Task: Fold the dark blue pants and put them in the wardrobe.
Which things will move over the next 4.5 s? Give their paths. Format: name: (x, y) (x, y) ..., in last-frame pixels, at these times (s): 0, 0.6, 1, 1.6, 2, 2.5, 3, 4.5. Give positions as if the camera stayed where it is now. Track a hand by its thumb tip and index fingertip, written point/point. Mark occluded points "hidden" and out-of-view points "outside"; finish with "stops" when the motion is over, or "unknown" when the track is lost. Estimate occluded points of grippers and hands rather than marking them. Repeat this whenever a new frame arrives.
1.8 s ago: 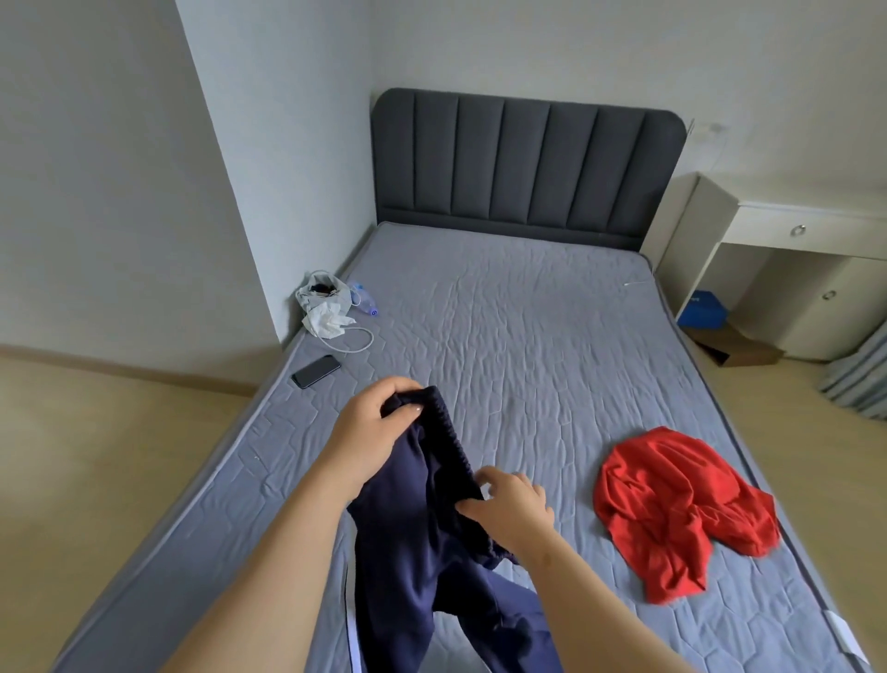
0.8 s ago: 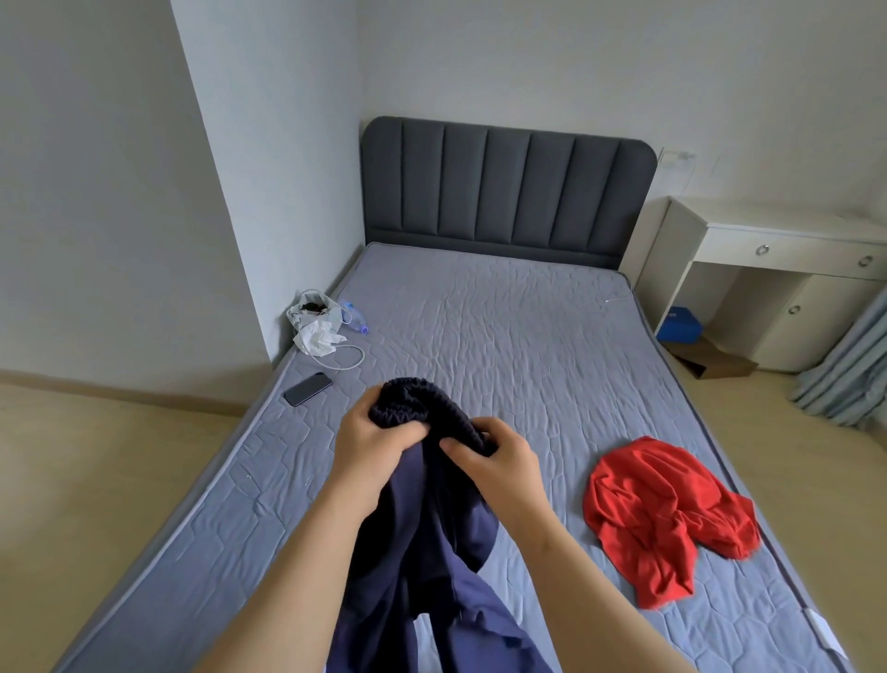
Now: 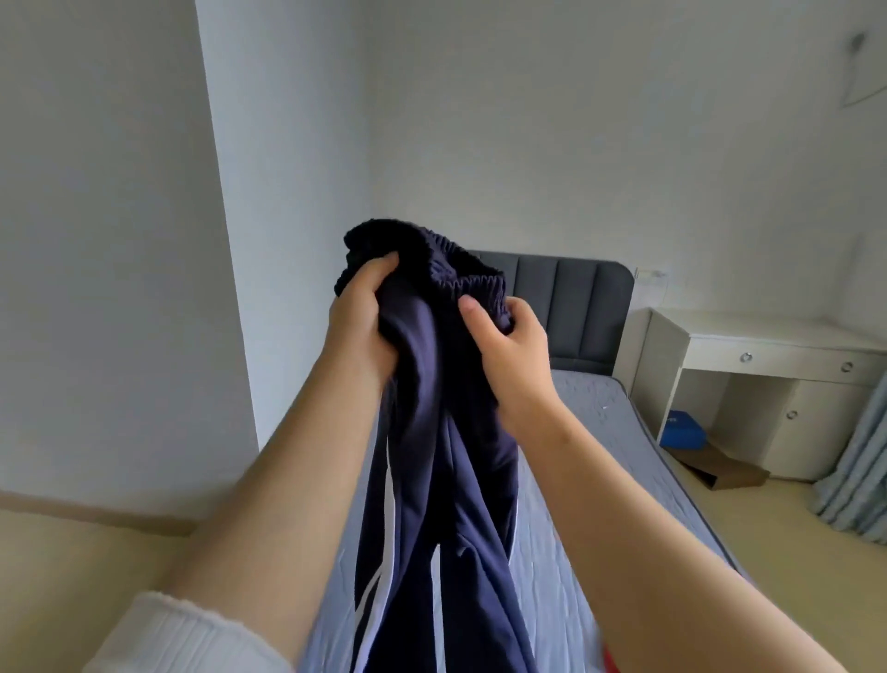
dark blue pants with white stripes: (443, 458) (461, 368) (450, 376) (446, 420) (472, 423) (456, 423) (429, 416) (452, 423)
left hand: (402, 262)/(418, 267) (411, 211)/(412, 202) (362, 222)/(381, 222) (379, 282)/(386, 293) (446, 262)/(436, 267) (483, 309)/(446, 257) (394, 309)/(411, 271) (398, 337)/(398, 309)
right hand: (461, 297)/(470, 309) (555, 217)/(562, 227) (575, 216)/(532, 256) (540, 288)/(529, 302) (495, 264)/(500, 272) (495, 317)/(458, 280) (460, 342)/(463, 310) (501, 321)/(502, 330)

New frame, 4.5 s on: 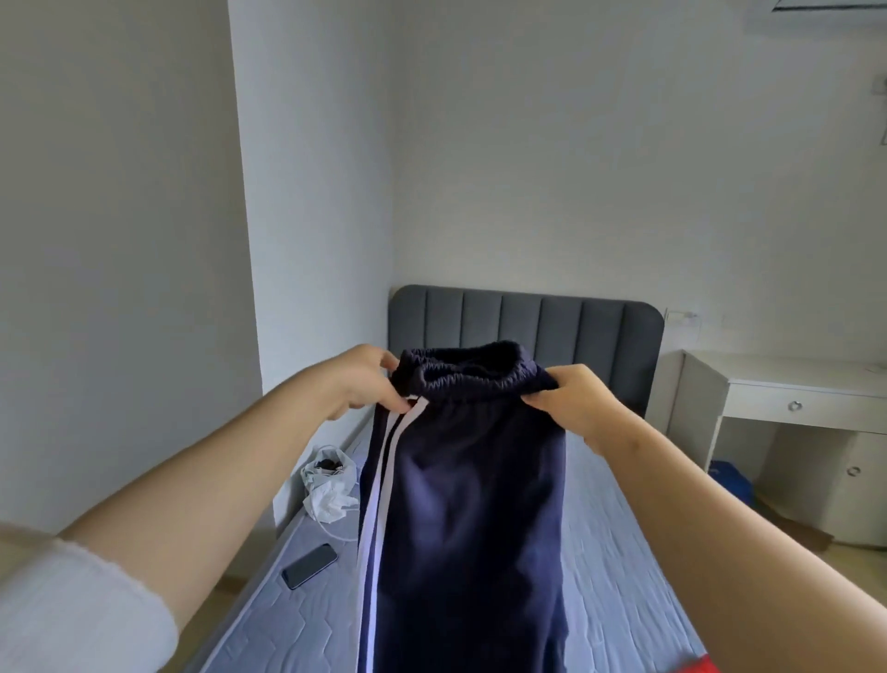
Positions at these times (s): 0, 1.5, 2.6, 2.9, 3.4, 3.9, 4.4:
dark blue pants with white stripes: (467, 513) outside outside outside outside outside outside
left hand: (408, 413)/(410, 380) outside outside outside outside outside outside
right hand: (522, 395)/(523, 406) outside outside outside outside outside outside

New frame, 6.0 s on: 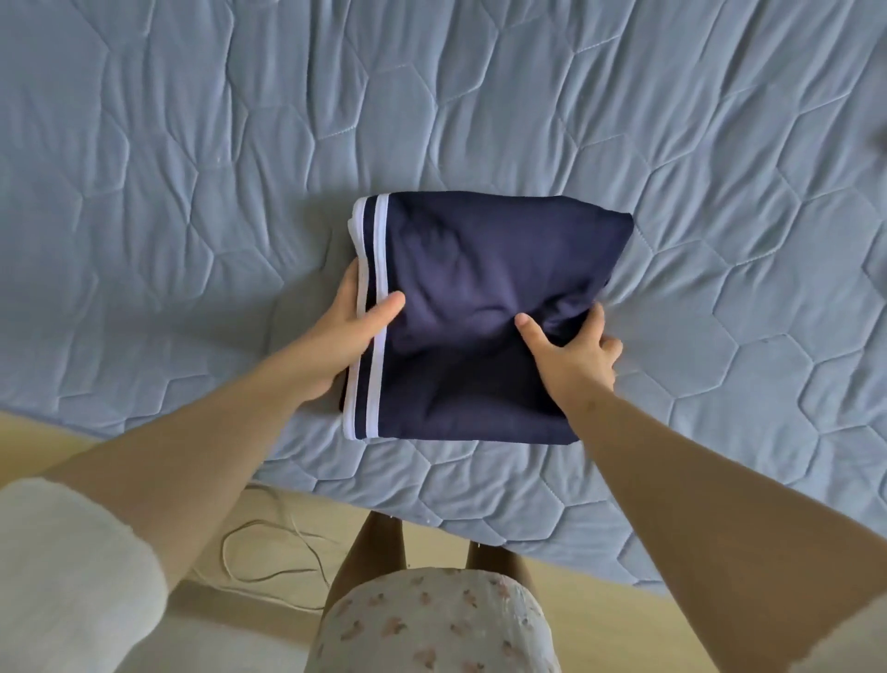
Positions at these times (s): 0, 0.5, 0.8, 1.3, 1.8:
dark blue pants with white stripes: (478, 319) (445, 435) (292, 541) hidden hidden
left hand: (411, 302)/(379, 253) (379, 421)/(386, 437) (156, 511)/(198, 547) unknown
right hand: (519, 312)/(589, 297) (506, 417)/(508, 436) (373, 524)/(401, 485) unknown

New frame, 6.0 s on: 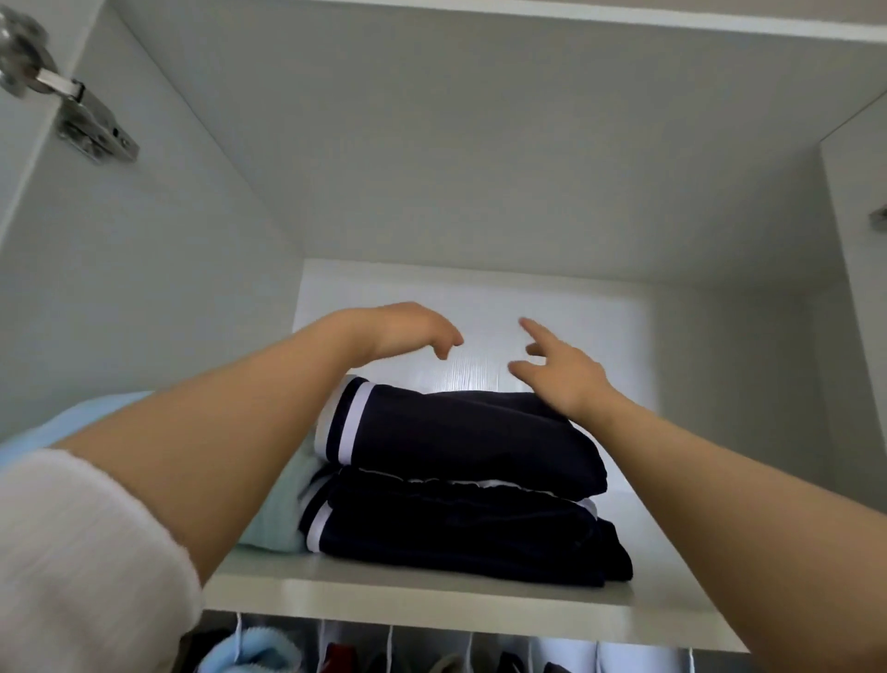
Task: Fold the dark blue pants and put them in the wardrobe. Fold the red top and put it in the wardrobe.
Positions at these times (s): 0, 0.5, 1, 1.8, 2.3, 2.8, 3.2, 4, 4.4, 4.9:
dark blue pants with white stripes: (460, 437) (463, 457) (461, 453) (402, 444) hidden hidden hidden hidden hidden hidden
left hand: (443, 353)/(469, 348) (432, 435)/(401, 426) (437, 451)/(423, 466) (767, 457)/(761, 487) unknown

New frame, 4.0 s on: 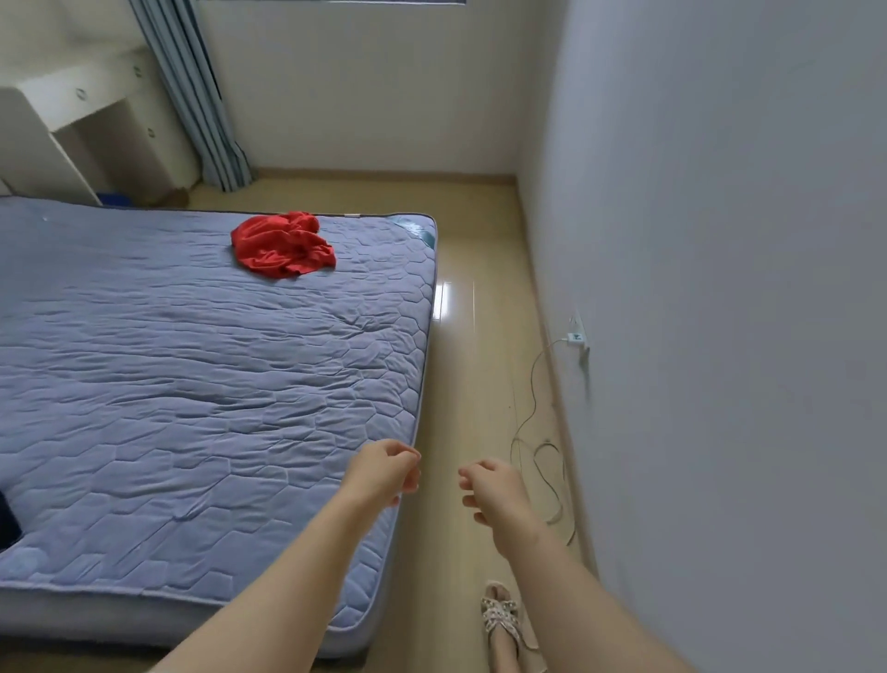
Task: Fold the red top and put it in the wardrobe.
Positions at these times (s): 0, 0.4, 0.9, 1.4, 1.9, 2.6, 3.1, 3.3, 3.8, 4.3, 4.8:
red top: (281, 244) (281, 244) (281, 244) (281, 244) (281, 244) (281, 244) (301, 232) (311, 234) (329, 241) (331, 231) (333, 225)
left hand: (412, 460)/(423, 463) (452, 334)/(464, 331) (399, 237)/(406, 235) (342, 209)/(350, 204) (326, 214)/(331, 208) (334, 284)/(336, 278) (340, 276)/(341, 275) (349, 280)/(350, 275) (370, 275)/(358, 269) (368, 255)/(365, 257) (359, 243)/(360, 241)
right hand: (461, 474)/(456, 477) (509, 341)/(503, 343) (451, 241)/(448, 239) (385, 202)/(384, 202) (349, 204)/(345, 210) (335, 270)/(321, 267) (358, 261)/(351, 260) (363, 263)/(357, 260) (376, 265)/(377, 261) (375, 246)/(376, 241) (379, 228)/(368, 229)

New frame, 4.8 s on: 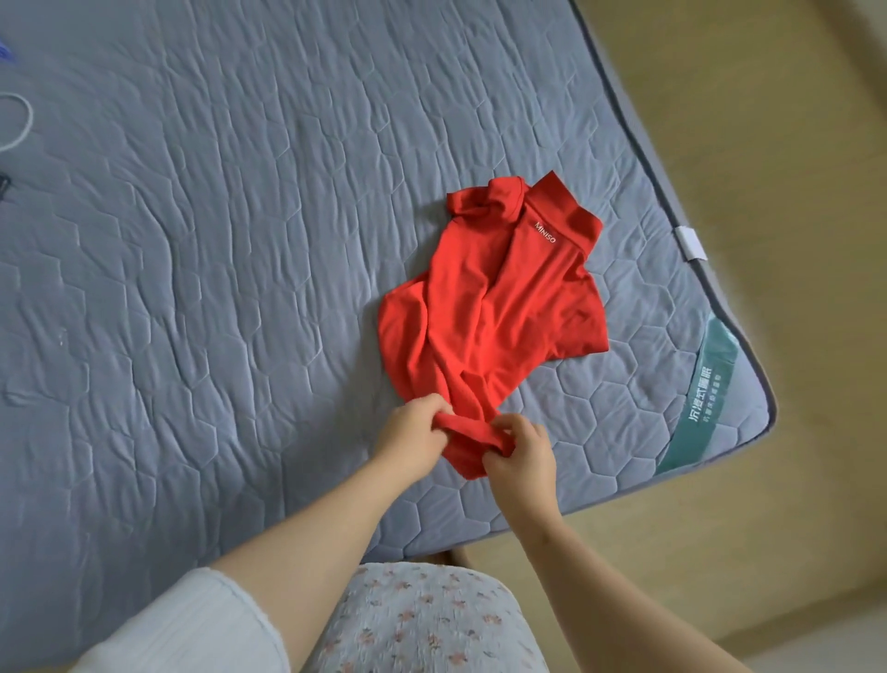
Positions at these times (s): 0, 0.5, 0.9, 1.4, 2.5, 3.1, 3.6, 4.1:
red top: (489, 312) (503, 290) (532, 288) (426, 338) (64, 274) (90, 256) (3, 254) (134, 213)
left hand: (432, 424)/(450, 413) (466, 392)/(467, 321) (429, 306)/(456, 306) outside unknown
right hand: (497, 456)/(482, 428) (484, 400)/(486, 381) (472, 340)/(490, 321) (363, 167)/(344, 164) unknown

